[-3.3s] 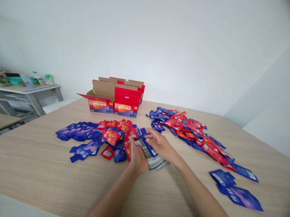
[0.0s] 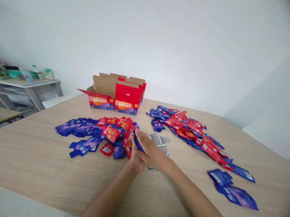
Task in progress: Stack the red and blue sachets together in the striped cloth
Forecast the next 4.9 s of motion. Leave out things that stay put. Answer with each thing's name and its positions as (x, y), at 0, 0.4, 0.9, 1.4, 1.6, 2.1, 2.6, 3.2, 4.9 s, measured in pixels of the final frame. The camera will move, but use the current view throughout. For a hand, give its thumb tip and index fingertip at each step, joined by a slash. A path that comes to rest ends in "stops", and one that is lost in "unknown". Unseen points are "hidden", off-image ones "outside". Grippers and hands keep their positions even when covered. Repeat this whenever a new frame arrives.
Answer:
striped cloth: (159, 145) (139, 137) (160, 165) (146, 151) (155, 160) (153, 153) (157, 144) (142, 131) (155, 160)
blue sachet: (138, 142) (143, 131) (144, 136) (142, 131) (150, 132) (156, 128) (137, 134) (136, 138) (150, 131)
left hand: (133, 137)/(145, 132) (125, 131)/(143, 126) (138, 138)/(150, 136) (130, 133)/(147, 131) (138, 134)/(155, 134) (135, 133)/(155, 133) (132, 136)/(145, 131) (122, 130)/(138, 125) (153, 142)/(153, 136)
right hand: (136, 151)/(133, 133) (142, 146)/(137, 135) (140, 141)/(141, 126) (141, 138)/(135, 134) (148, 133)/(151, 124) (152, 129)/(156, 123) (140, 142)/(137, 130) (137, 147)/(136, 137) (151, 130)/(148, 127)

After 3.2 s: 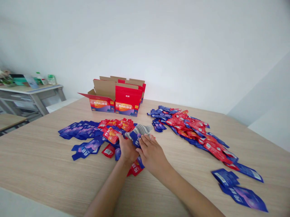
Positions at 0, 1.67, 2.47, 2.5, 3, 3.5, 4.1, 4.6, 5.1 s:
striped cloth: (142, 132) (156, 161) (146, 142) (149, 144) (162, 156) (153, 144) (148, 144) (147, 148) (146, 135)
blue sachet: (135, 139) (149, 132) (122, 130) stops
blue sachet: hidden hidden hidden hidden hidden (170, 139) (161, 128) (140, 133) (145, 144)
left hand: (122, 131)/(138, 126) (154, 142)/(153, 136) (131, 131)/(143, 130) (134, 132)/(146, 131) (153, 145)/(163, 147) (140, 135)/(148, 133) (135, 131)/(147, 130) (132, 134)/(151, 131) (125, 133)/(142, 128)
right hand: (137, 148)/(136, 138) (151, 130)/(148, 128) (158, 136)/(158, 128) (158, 137)/(158, 128) (155, 135)/(154, 131) (166, 143)/(166, 140) (166, 130)/(165, 124) (139, 155)/(141, 133) (142, 151)/(134, 139)

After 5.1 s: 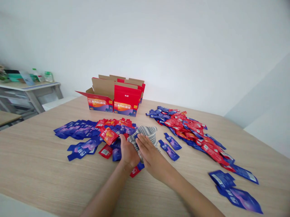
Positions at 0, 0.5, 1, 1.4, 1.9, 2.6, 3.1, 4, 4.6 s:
striped cloth: (145, 136) (141, 144) (144, 153) (146, 153) (159, 170) (152, 164) (152, 162) (151, 160) (144, 151)
blue sachet: (144, 145) (149, 157) (155, 171) (154, 168) (163, 162) (148, 138) (151, 143) (152, 139) (149, 139)
left hand: (124, 133)/(141, 129) (127, 135)/(147, 131) (131, 136)/(150, 133) (136, 136)/(156, 137) (155, 145)/(168, 148) (154, 143)/(153, 139) (142, 135)/(154, 135) (138, 136)/(155, 136) (128, 135)/(147, 132)
right hand: (141, 152)/(133, 139) (139, 152)/(137, 139) (141, 145)/(138, 134) (147, 145)/(145, 148) (167, 134)/(161, 135) (150, 138)/(148, 127) (152, 132)/(155, 125) (150, 135)/(151, 128) (147, 143)/(144, 136)

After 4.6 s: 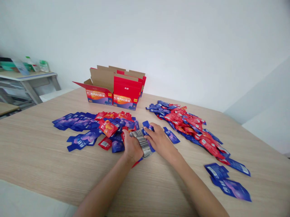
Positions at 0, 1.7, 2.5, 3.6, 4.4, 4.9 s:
striped cloth: (142, 143) hidden (153, 156) (154, 159) (147, 142) (155, 152)
blue sachet: (148, 133) (138, 132) (152, 132) (151, 128) (137, 134) hidden
blue sachet: (172, 146) (172, 146) (172, 146) (172, 146) (167, 143) (168, 127)
right hand: (146, 136)/(143, 129) (142, 138)/(137, 130) (150, 129)/(147, 123) (151, 129)/(148, 123) (162, 146)/(163, 139) (169, 122)/(169, 127)

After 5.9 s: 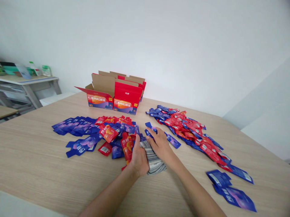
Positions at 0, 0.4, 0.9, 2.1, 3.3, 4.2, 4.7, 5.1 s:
striped cloth: (154, 159) (144, 151) (143, 147) (150, 157) (146, 153) (148, 157) (163, 169) (165, 165)
blue sachet: (150, 131) (147, 131) (148, 128) (143, 138) (148, 131) (150, 139) (140, 143) (140, 143)
blue sachet: (173, 140) (173, 140) (173, 140) (173, 140) (173, 140) (173, 140) (173, 140) (167, 137)
left hand: (140, 134)/(157, 135) (130, 132)/(148, 130) (131, 131)/(151, 130) (133, 134)/(150, 132) (133, 135)/(149, 133) (138, 135)/(152, 135) (148, 144)/(168, 148) (149, 142)/(167, 148)
right hand: (148, 136)/(146, 128) (145, 138)/(143, 132) (149, 142)/(141, 131) (145, 142)/(143, 130) (149, 138)/(144, 133) (152, 132)/(151, 133) (151, 132)/(149, 129) (166, 142)/(167, 137)

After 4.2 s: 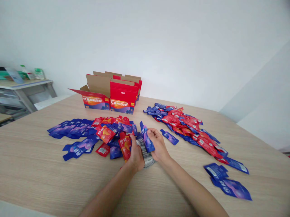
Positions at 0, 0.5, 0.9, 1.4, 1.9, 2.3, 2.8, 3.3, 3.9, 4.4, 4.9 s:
striped cloth: (146, 155) (161, 166) (163, 162) (144, 145) (150, 157) (136, 145) (136, 139) (141, 137) (139, 134) (145, 150) (154, 144)
blue sachet: (147, 137) (137, 142) (137, 142) hidden hidden hidden hidden hidden hidden hidden hidden
blue sachet: (170, 137) (170, 137) (164, 134) (163, 128) (143, 130) (138, 134) (137, 141) (145, 170) (148, 168) (150, 166) (142, 175)
left hand: (135, 134)/(149, 133) (145, 142)/(165, 145) (146, 140)/(165, 145) (127, 134)/(142, 131) (134, 133)/(149, 132) (120, 131)/(139, 125) (122, 129)/(141, 126) (121, 132)/(138, 126) (118, 133)/(139, 128) (134, 134)/(151, 131) (132, 134)/(145, 145)
right hand: (148, 130)/(148, 131) (149, 130)/(146, 128) (164, 139)/(165, 134) (158, 124)/(158, 120) (144, 136)/(142, 125) (140, 143)/(135, 137) (132, 156)/(132, 135) (131, 159)/(133, 134) (129, 163)/(129, 142) (143, 143)/(140, 130) (138, 152)/(132, 149)

